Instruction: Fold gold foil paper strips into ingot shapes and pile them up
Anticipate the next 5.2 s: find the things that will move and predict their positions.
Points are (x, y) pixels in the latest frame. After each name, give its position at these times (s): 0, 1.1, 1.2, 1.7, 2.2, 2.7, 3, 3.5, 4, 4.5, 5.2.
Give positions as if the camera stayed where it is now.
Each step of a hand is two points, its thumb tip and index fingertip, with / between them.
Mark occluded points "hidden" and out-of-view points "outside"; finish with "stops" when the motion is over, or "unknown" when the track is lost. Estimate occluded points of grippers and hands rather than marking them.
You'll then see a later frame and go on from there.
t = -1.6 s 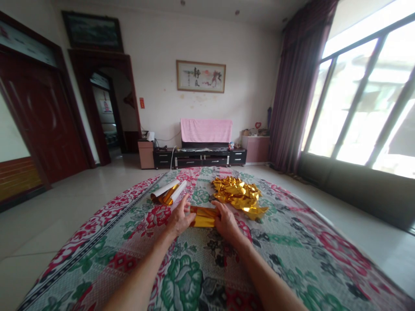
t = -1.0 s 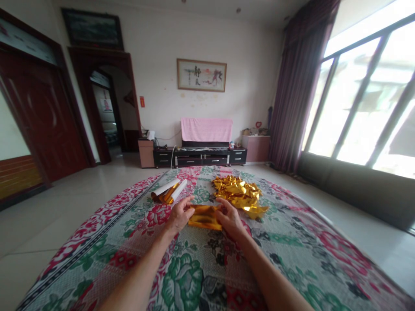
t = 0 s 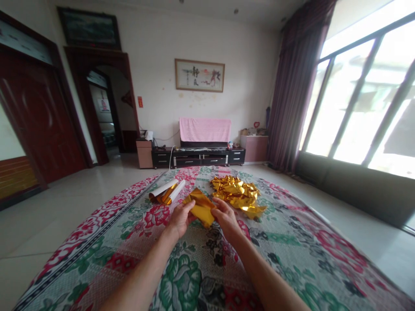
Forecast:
gold foil paper sheet: (201, 208) (201, 209) (201, 209) (204, 221) (207, 213) (209, 217) (208, 220) (204, 225) (204, 220) stops
left hand: (195, 202)/(196, 200) (195, 203)/(195, 202) (195, 202)/(194, 202) (191, 215)/(198, 208) (191, 214)/(199, 204) (194, 222)/(198, 216) (195, 224)/(199, 220) (190, 228)/(198, 227) (196, 222)/(197, 226) (195, 225)/(198, 220) (199, 216)/(202, 211)
right hand: (212, 209)/(212, 199) (213, 209)/(212, 200) (212, 209)/(212, 200) (218, 217)/(212, 207) (220, 214)/(217, 204) (219, 217)/(215, 208) (219, 217)/(215, 207) (217, 220)/(211, 212) (214, 221)/(212, 230) (215, 226)/(210, 227) (216, 218)/(214, 221)

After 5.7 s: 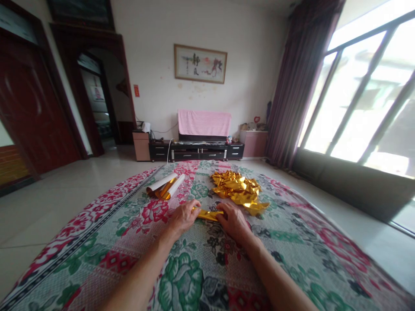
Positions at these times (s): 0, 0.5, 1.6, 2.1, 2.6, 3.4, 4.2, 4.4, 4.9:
left hand: (198, 209)/(201, 207) (196, 211)/(199, 214) (197, 211)/(200, 214) (197, 210)/(199, 213) (197, 210)/(200, 214) (205, 215)/(199, 215) (197, 215)/(198, 214) (192, 214)/(198, 213) (196, 212)/(199, 213)
right hand: (220, 214)/(217, 211) (220, 214)/(218, 218) (221, 214)/(217, 217) (221, 214)/(217, 217) (220, 213)/(217, 219) (220, 216)/(221, 218) (221, 217)/(222, 217) stops

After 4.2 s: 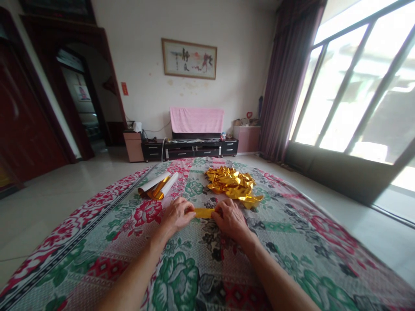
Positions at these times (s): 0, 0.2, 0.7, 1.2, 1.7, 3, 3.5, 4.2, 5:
right hand: (215, 213)/(217, 213) (217, 213)/(217, 213) (216, 208)/(215, 211) (210, 215)/(207, 211) (213, 214)/(208, 215) (213, 210)/(212, 214) stops

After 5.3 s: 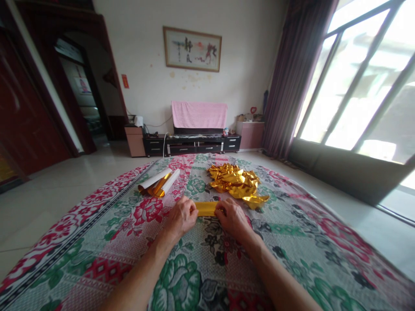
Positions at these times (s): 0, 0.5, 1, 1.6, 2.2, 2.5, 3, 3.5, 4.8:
gold foil paper sheet: (206, 208) (205, 209) (204, 208) (204, 208) (204, 209) (206, 207) (204, 206) (201, 208) (198, 215)
left hand: (194, 209)/(194, 212) (192, 210)/(193, 212) (189, 210)/(195, 214) (201, 212)/(196, 213) (189, 211)/(194, 213) (185, 210)/(192, 208) (190, 209)/(194, 197) (189, 206)/(192, 207) (179, 206)/(190, 205)
right hand: (219, 210)/(217, 211) (218, 209)/(216, 212) (218, 210)/(214, 213) (209, 212)/(214, 213) (221, 210)/(216, 213) (224, 207)/(219, 205) (222, 205)/(218, 203) (216, 213)/(212, 213) (204, 220)/(203, 228)

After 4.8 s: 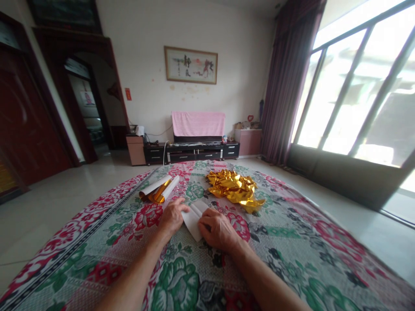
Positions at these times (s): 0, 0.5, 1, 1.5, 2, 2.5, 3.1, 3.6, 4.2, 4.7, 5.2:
gold foil paper sheet: (196, 219) (199, 219) (201, 218) (199, 219) (197, 219) (202, 221) (204, 222) (204, 222) (205, 224) (205, 223) (202, 221)
left hand: (178, 211)/(189, 211) (197, 217)/(197, 214) (197, 218)/(203, 212) (197, 217)/(198, 212) (190, 212)/(196, 202) (200, 215)/(204, 213) (201, 216)/(203, 216) (199, 216)/(204, 214) (204, 216)/(206, 210) (208, 221)/(205, 209) (209, 225)/(205, 212)
right hand: (202, 224)/(201, 232) (210, 216)/(205, 214) (210, 211)/(206, 208) (205, 213)/(200, 216) (203, 217)/(200, 224) (216, 216)/(206, 212) (213, 218)/(208, 215) (213, 221)/(207, 220) (215, 223)/(209, 224) (216, 224)/(211, 224) (214, 215)/(203, 218)

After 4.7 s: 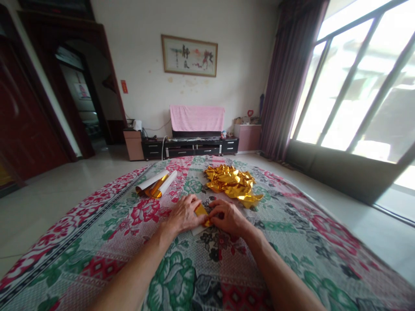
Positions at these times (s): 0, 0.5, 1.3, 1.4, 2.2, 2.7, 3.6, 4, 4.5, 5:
gold foil paper sheet: (202, 218) (199, 216) (193, 212) (193, 214) (193, 217) stops
left hand: (206, 216)/(203, 204) (206, 220)/(203, 207) (198, 224)/(198, 190) (196, 218)/(194, 191) (188, 203)/(186, 203) (185, 200)/(188, 191) (188, 200)/(189, 200) (188, 201)/(190, 202) (189, 202)/(193, 203) (189, 204)/(195, 205)
right hand: (213, 218)/(208, 219) (211, 210)/(200, 212) (201, 211)/(197, 213) (200, 211)/(196, 213) (197, 216)/(198, 213) (197, 217)/(197, 212) (194, 224)/(196, 212) (194, 227)/(194, 211) stops

